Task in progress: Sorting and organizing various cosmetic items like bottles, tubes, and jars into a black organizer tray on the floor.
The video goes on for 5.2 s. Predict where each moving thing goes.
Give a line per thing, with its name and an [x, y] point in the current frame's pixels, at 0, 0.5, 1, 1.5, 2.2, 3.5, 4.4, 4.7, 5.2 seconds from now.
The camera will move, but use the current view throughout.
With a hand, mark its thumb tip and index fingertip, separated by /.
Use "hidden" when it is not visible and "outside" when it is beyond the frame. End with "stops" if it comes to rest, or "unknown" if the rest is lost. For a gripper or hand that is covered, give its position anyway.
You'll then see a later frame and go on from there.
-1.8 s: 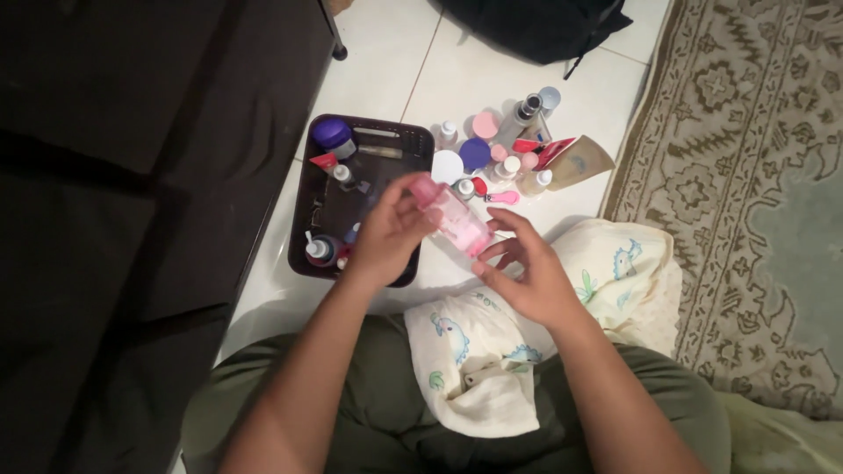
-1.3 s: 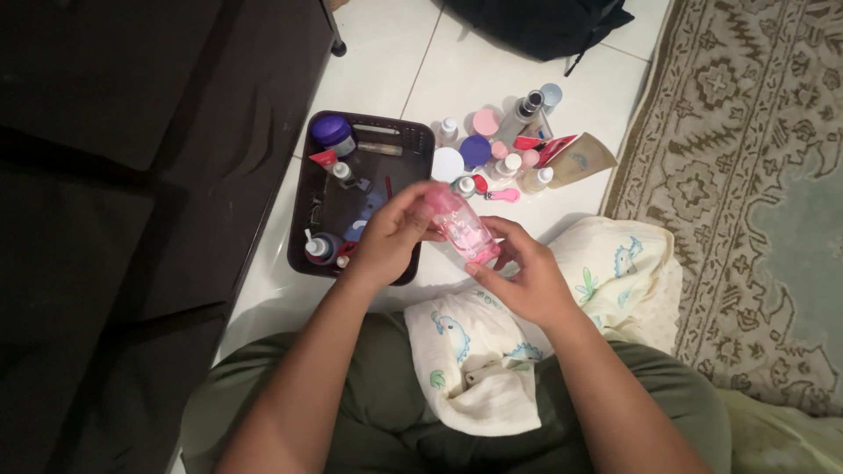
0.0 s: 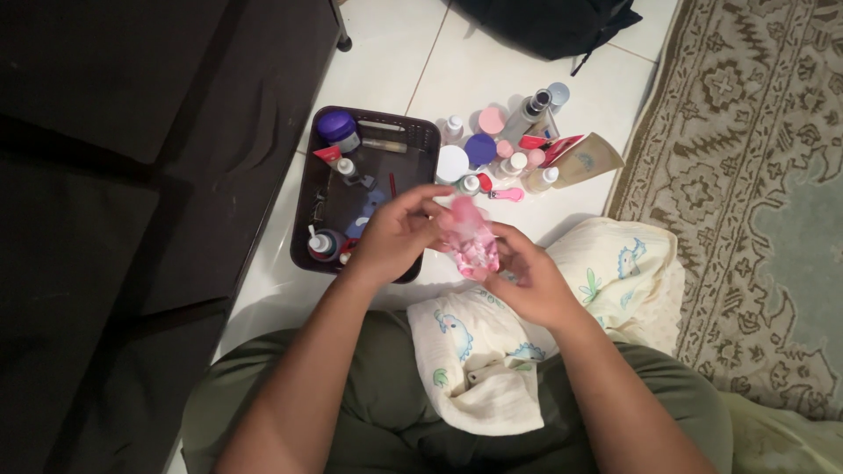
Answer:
pink translucent bottle: [472, 240] [574, 202] [590, 201] [571, 200] [568, 189] stops
dark bottle with white pump: [350, 172] [350, 172] [350, 172] [350, 172] [348, 173] [383, 186] [461, 216] [465, 223] [461, 224]
left hand: [449, 219]/[452, 188] [445, 224]/[449, 205] [439, 229]/[444, 216] [435, 228]/[440, 215] [345, 180]/[345, 166] [379, 194]/[376, 177] [437, 211]/[444, 195] [441, 212]/[449, 195] [447, 209]/[449, 184]
right hand: [476, 276]/[480, 226] [551, 221]/[579, 193] [574, 211]/[601, 190] [557, 216]/[579, 186] [586, 183]/[598, 158] [513, 221]/[508, 192] [474, 230]/[457, 216] [489, 226]/[461, 243] [480, 235]/[444, 235]

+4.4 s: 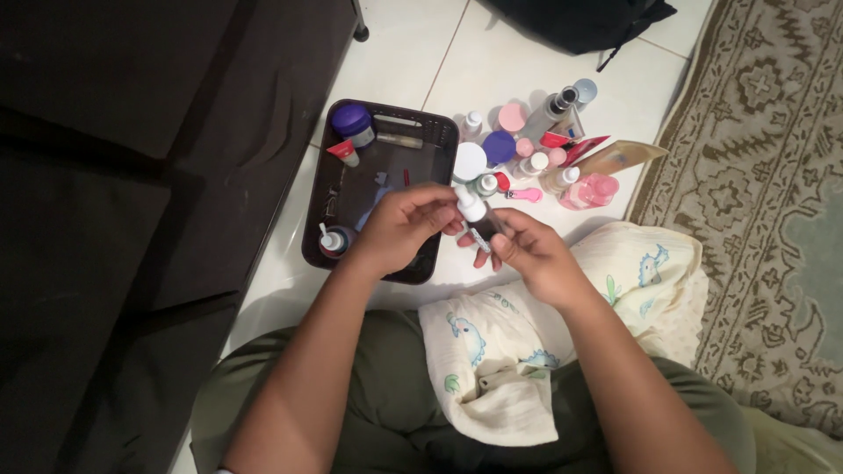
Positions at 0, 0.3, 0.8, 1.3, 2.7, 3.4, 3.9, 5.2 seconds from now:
dark bottle with white pump: [478, 219] [482, 225] [478, 227] [479, 229] [498, 222] [554, 212] [534, 208] [531, 205]
left hand: [453, 211]/[462, 196] [457, 213]/[467, 195] [465, 210]/[467, 184] [466, 212]/[471, 191] [461, 214]/[467, 198] [447, 218]/[455, 206] [444, 212]/[452, 202] [339, 265]/[327, 239]
right hand: [492, 234]/[475, 218] [507, 229]/[477, 245] [498, 239]/[460, 237] [499, 239]/[461, 234] [498, 245]/[501, 220] [542, 225]/[551, 206] [534, 222]/[538, 200] [551, 315]/[558, 280]

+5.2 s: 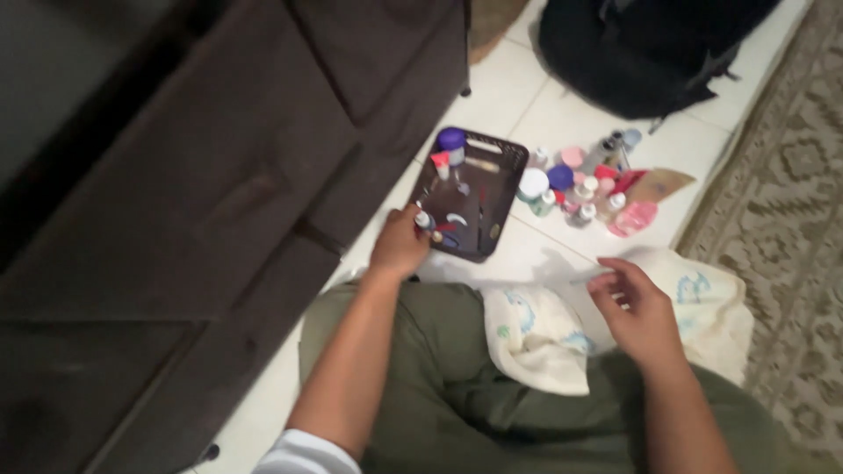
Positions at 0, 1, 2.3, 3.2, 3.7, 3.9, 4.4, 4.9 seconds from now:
teal bottle with white pump: [424, 222] [459, 193] [552, 245] [562, 241] [561, 235] [562, 221] [562, 214] [562, 214]
left hand: [427, 233]/[420, 215] [453, 194]/[458, 184] [538, 245]/[547, 224] [518, 250]/[520, 242] [518, 252]/[522, 246] [518, 253]/[522, 246] [516, 249]/[519, 242] [461, 233]/[454, 209]
right hand: [591, 288]/[600, 262] [572, 273]/[568, 252] [544, 256]/[551, 239] [562, 246]/[573, 238] [569, 241]/[576, 230] [573, 236]/[579, 220] [573, 238]/[579, 229] [570, 243]/[568, 234]

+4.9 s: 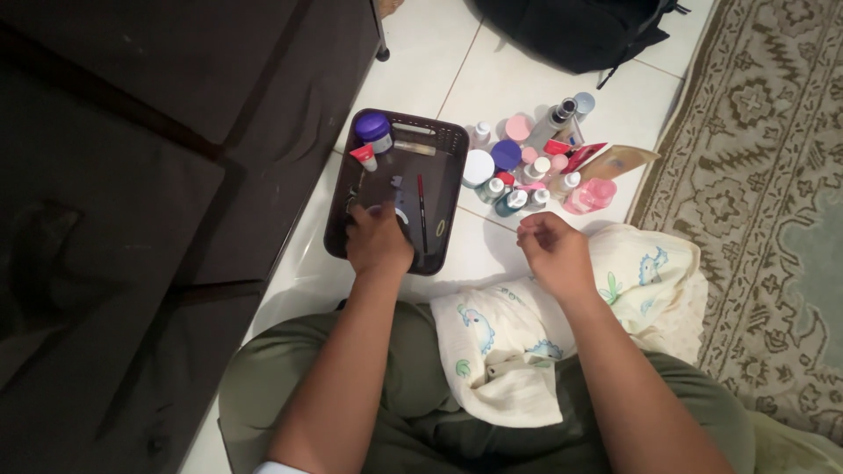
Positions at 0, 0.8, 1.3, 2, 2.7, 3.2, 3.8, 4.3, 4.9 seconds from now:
small lilac plastic cup: [375, 212] [426, 193] [429, 179] [401, 216] stops
small dropper bottle with gold collar: hidden hidden hidden hidden [468, 224] [516, 222] [575, 212] [559, 209] [557, 199]
black organizer tray: [396, 191] [396, 191] [396, 191] [396, 191] [396, 191] [396, 191] [389, 192] [401, 191] [416, 199]
red hair tie: [406, 231] [426, 216] [437, 212] [431, 236] stops
left hand: [400, 239]/[388, 209] [430, 207]/[416, 187] [422, 200]/[413, 194] [381, 251]/[384, 242] [474, 234]/[467, 212] [453, 286]/[465, 234] [445, 262]/[452, 234] [452, 270]/[460, 232] [415, 239]/[410, 221]
right hand: [524, 235]/[521, 226] [516, 241]/[511, 231] [514, 244]/[507, 233] [512, 246]/[505, 233] [489, 256]/[490, 218] [512, 236]/[517, 213] [561, 221]/[570, 209] [552, 215]/[556, 206] [552, 217]/[564, 205]

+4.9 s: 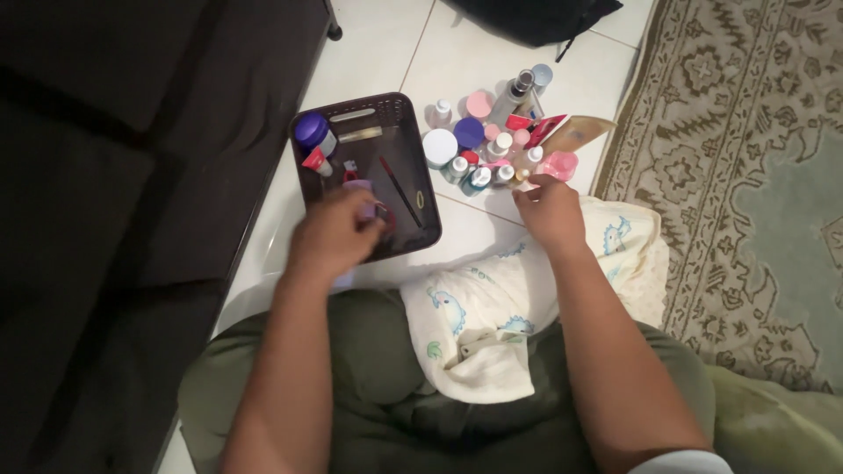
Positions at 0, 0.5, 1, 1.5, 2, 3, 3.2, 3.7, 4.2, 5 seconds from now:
black organizer tray: [366, 179] [372, 184] [349, 205] stops
small teal and black printed packet: [327, 204] [327, 204] [327, 204] hidden hidden [374, 251] [379, 250] [385, 229] [413, 254] hidden
left hand: [379, 225]/[374, 207] [348, 232]/[340, 215] [351, 208]/[360, 202] [365, 230]/[365, 202] [356, 234]/[351, 201] [371, 252]/[373, 234] [384, 246]/[374, 217] [385, 229]/[391, 218] [406, 250]/[412, 247] [402, 242]/[405, 215]
right hand: [518, 195]/[530, 182] [487, 264]/[480, 240] [456, 266]/[447, 232] [451, 262]/[442, 230] [452, 263]/[438, 234] [447, 270]/[429, 245] [446, 268]/[428, 244] [446, 269]/[429, 242] stops

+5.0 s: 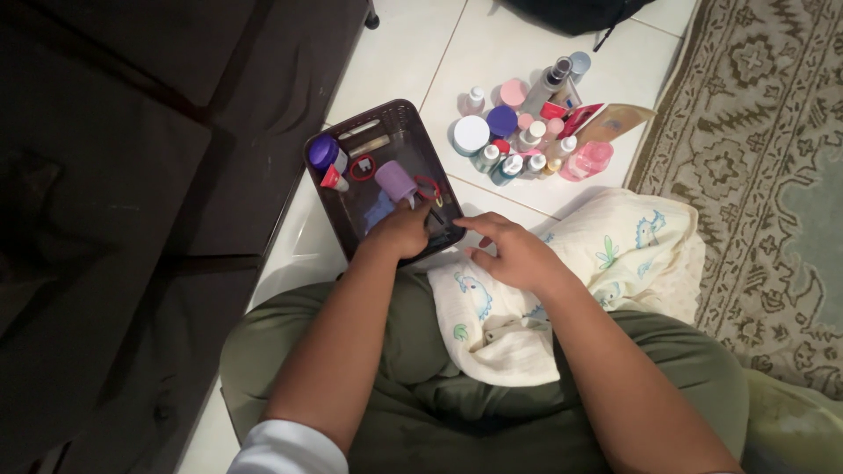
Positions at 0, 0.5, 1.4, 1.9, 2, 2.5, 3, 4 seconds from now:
small lilac plastic cup: [395, 182] [395, 182] [391, 175] [477, 233] [495, 239] [516, 171] [538, 155] [531, 188]
red hair tie: [428, 188] [428, 188] [466, 197] [487, 202] [502, 214] [499, 189] [483, 189] [464, 188]
left hand: [429, 228]/[432, 202] [428, 225]/[433, 200] [384, 195]/[373, 165] [451, 250]/[450, 218] [463, 264]/[461, 230] [483, 233]/[485, 182] [465, 199]/[465, 186] [449, 193]/[449, 184]
right hand: [472, 252]/[456, 221] [470, 255]/[456, 221] [470, 262]/[465, 206] [486, 260]/[488, 207] [499, 273]/[495, 222] [533, 202]/[518, 177] [557, 185]/[546, 162] [541, 210]/[543, 201]

